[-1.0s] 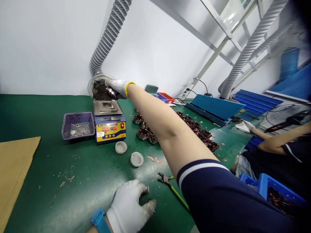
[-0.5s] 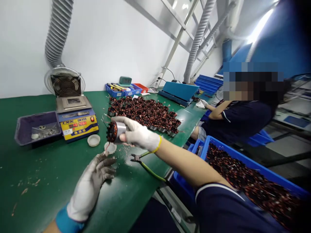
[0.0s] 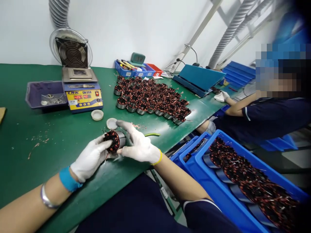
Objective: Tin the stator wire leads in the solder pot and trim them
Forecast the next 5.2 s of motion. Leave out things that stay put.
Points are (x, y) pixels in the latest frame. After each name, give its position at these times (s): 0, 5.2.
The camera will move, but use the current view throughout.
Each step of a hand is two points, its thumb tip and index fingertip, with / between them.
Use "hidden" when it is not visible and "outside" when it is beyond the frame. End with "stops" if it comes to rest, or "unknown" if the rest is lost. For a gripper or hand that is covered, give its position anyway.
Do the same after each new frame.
copper-wound stator: (142, 109) (108, 139)
left hand: (117, 141)/(117, 135) (91, 126)/(101, 133)
right hand: (116, 152)/(116, 124) (119, 142)/(115, 145)

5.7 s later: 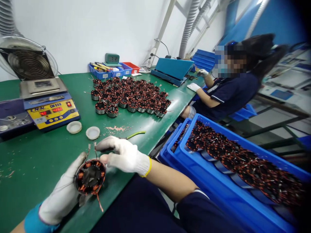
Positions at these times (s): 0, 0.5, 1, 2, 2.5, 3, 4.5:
copper-wound stator: (90, 177) (94, 186) (95, 187) (89, 167) (83, 162) (90, 174) (91, 182)
right hand: (98, 161)/(97, 152) (106, 159)/(102, 153) (102, 164)/(102, 164) (88, 158)/(92, 154) (84, 165)/(87, 161) (91, 161)/(99, 164) (91, 176)/(96, 173)

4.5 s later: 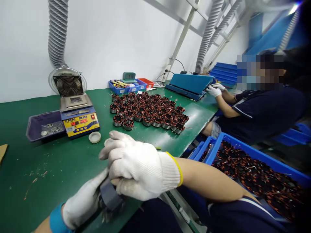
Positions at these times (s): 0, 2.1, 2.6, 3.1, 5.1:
copper-wound stator: (111, 193) (102, 166) (99, 169) (104, 173) (112, 194)
left hand: (110, 166)/(111, 166) (92, 159)/(94, 157) (91, 154)/(98, 154) (99, 158)/(107, 158) (105, 172)/(112, 170)
right hand: (114, 187)/(118, 185) (99, 159)/(101, 158) (100, 163)/(102, 159) (106, 163)/(110, 164) (120, 196)/(103, 184)

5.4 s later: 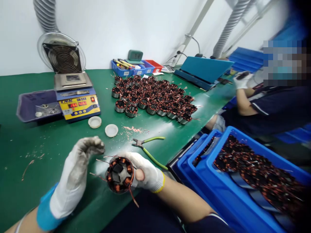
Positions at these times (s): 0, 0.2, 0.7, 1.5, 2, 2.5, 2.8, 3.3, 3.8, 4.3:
copper-wound stator: (120, 175) (125, 169) (128, 173) (127, 169) (131, 144) (127, 140) (121, 122) (117, 124) (117, 119) (103, 85)
left hand: (90, 155)/(97, 143) (113, 155)/(106, 157) (119, 161)/(111, 164) (111, 174)/(107, 168) (102, 143)/(104, 140) (110, 153)/(105, 140) (114, 156)/(110, 144) (112, 152)/(109, 143) (112, 153)/(110, 145) (111, 154)/(112, 148)
right hand: (120, 178)/(110, 162) (131, 175)/(117, 157) (139, 178)/(120, 160) (128, 171)/(119, 158) (140, 141)/(125, 137) (129, 126)/(120, 135) (115, 112)/(117, 117) (111, 115)/(113, 123) (115, 129)/(111, 111) (99, 93)/(97, 71)

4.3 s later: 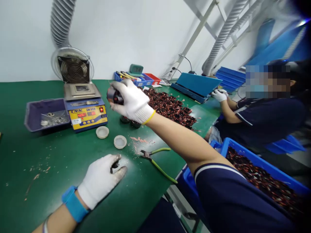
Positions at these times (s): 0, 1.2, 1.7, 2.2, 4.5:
copper-wound stator: (115, 96) hidden hidden (109, 161) hidden
left hand: (121, 167)/(120, 160) (121, 166)/(121, 162) (120, 162)/(120, 157) (117, 163)/(116, 148) (132, 181)/(122, 159)

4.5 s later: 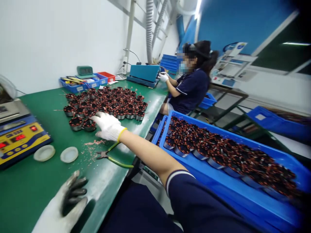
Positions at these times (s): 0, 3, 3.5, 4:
copper-wound stator: (89, 124) hidden (62, 170) (76, 194)

